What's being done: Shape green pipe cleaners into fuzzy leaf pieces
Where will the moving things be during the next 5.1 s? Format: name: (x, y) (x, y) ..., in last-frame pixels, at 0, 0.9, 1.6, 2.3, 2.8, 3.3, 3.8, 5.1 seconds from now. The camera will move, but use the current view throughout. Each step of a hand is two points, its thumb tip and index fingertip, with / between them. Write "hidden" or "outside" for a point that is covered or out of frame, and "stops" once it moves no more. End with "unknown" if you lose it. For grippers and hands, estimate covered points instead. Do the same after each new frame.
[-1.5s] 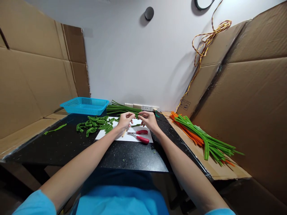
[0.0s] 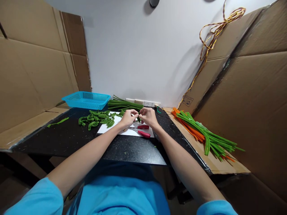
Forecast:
green pipe-cleaner leaf: (139, 117) (137, 110) (138, 111) (138, 113) (137, 112) (137, 112) (139, 112) (133, 109)
left hand: (139, 115)/(139, 115) (137, 112)/(137, 111) (138, 113)/(137, 112) (138, 113)/(138, 113) (139, 113)/(137, 112) (139, 113)/(137, 114) (140, 113)/(139, 113) (136, 106)/(133, 106)
right hand: (140, 115)/(139, 115) (136, 113)/(137, 111) (136, 111)/(139, 114) (136, 114)/(139, 116) (138, 114)/(138, 115) (138, 113)/(137, 114) (138, 114)/(138, 115) (136, 115)/(133, 114)

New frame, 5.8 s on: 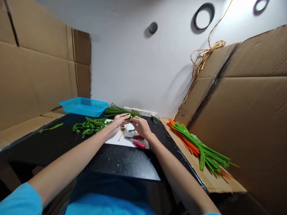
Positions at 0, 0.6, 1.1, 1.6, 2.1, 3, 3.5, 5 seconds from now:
green pipe-cleaner leaf: (130, 118) (123, 97) (95, 93) (128, 121) (140, 126) stops
wooden stick: (122, 134) (122, 134) (122, 134) (122, 134) (122, 134) (128, 132) (128, 125) (136, 122)
red-handled cutting pliers: (136, 141) (136, 141) (136, 141) (136, 141) (136, 141) (136, 141) (137, 143) (147, 127)
left hand: (133, 114)/(131, 113) (127, 94)/(125, 95) (100, 94)/(98, 95) (126, 117)/(125, 124) (125, 128)/(126, 129) (125, 127)/(125, 131) (120, 119)/(121, 122) (131, 123)/(133, 122)
right hand: (132, 120)/(129, 119) (124, 99)/(122, 100) (98, 97)/(96, 98) (131, 118)/(126, 120) (147, 127)/(143, 125) (137, 130)/(137, 129) (136, 138)/(136, 126) (143, 127)/(143, 119)

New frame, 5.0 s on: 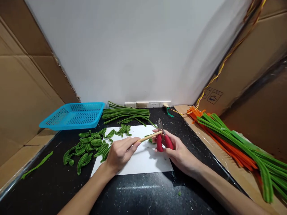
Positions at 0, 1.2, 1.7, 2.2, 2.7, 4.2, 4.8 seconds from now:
wooden stick: (146, 139) (152, 144) (156, 146) (159, 153) (160, 156) (163, 160) (151, 147)
red-handled cutting pliers: (162, 138) (173, 141) (171, 141) (158, 153) (158, 152) (160, 155) (165, 146)
left hand: (138, 145)/(141, 142) (146, 145)/(145, 154) (150, 145)/(151, 156) (159, 161)/(158, 159) (162, 162)/(157, 162) (163, 161)/(159, 174) (152, 148)/(155, 149)
right hand: (159, 151)/(156, 132) (168, 146)/(161, 136) (163, 140)/(160, 142) (159, 155)/(150, 151) (163, 156)/(149, 142) (164, 155)/(157, 150) (158, 146)/(153, 141)

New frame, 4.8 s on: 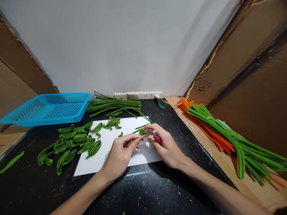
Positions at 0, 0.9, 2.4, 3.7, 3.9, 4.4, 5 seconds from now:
wooden stick: (141, 138) (134, 132) (129, 129) (140, 141) (133, 132) (133, 131) (128, 127)
red-handled cutting pliers: (155, 137) (153, 135) (162, 122) (150, 128) (144, 126) (144, 132) (142, 127)
left hand: (142, 139)/(145, 140) (135, 136)/(139, 131) (131, 134)/(134, 133) (144, 145)/(144, 152) (137, 138)/(138, 146) (136, 134)/(137, 145) (131, 130)/(136, 139)
right hand: (149, 136)/(144, 132) (147, 136)/(142, 130) (158, 141)/(156, 110) (153, 134)/(156, 110) (156, 126)/(154, 116) (147, 140)/(145, 128) (156, 130)/(155, 123)

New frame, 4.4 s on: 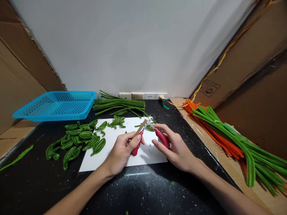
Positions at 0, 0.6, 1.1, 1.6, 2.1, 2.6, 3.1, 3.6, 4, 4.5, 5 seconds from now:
wooden stick: (139, 131) (134, 126) (144, 139) (141, 129) (142, 135) (142, 135) (145, 140) (150, 141) (153, 143) (158, 150) (157, 150)
red-handled cutting pliers: (150, 132) (147, 127) (150, 139) (162, 133) (163, 136) (161, 135) (159, 139) (159, 139) (157, 140) (159, 146) (158, 146)
left hand: (142, 134)/(142, 145) (137, 130)/(141, 139) (152, 145)/(156, 144) (139, 132)/(143, 130) (143, 136)/(146, 137) (142, 137)/(147, 135) (146, 141)/(149, 134) (147, 142)/(153, 137) (149, 145)/(152, 148) (153, 150)/(152, 158) (153, 151)/(151, 159)
right hand: (153, 140)/(150, 128) (162, 131)/(161, 123) (151, 145)/(146, 132) (158, 142)/(156, 137) (163, 140)/(154, 136) (163, 144)/(147, 135) (162, 145)/(148, 139) (162, 144)/(151, 129) (161, 145)/(148, 136) (162, 148)/(152, 145) (161, 149)/(152, 146)

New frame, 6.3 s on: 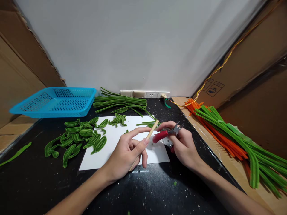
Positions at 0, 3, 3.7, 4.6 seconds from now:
wooden stick: (144, 145) (146, 129) stops
red-handled cutting pliers: (167, 135) (174, 123) (174, 124) (168, 126)
long green pipe cleaner: hidden (122, 81) (135, 132) (136, 129)
left hand: (152, 138)/(152, 130) (127, 78)/(127, 94) (136, 128)/(127, 137) (142, 116)/(146, 117)
right hand: (166, 131)/(160, 130) (179, 119)/(169, 115) (182, 119)/(171, 114) (167, 130)/(164, 115)

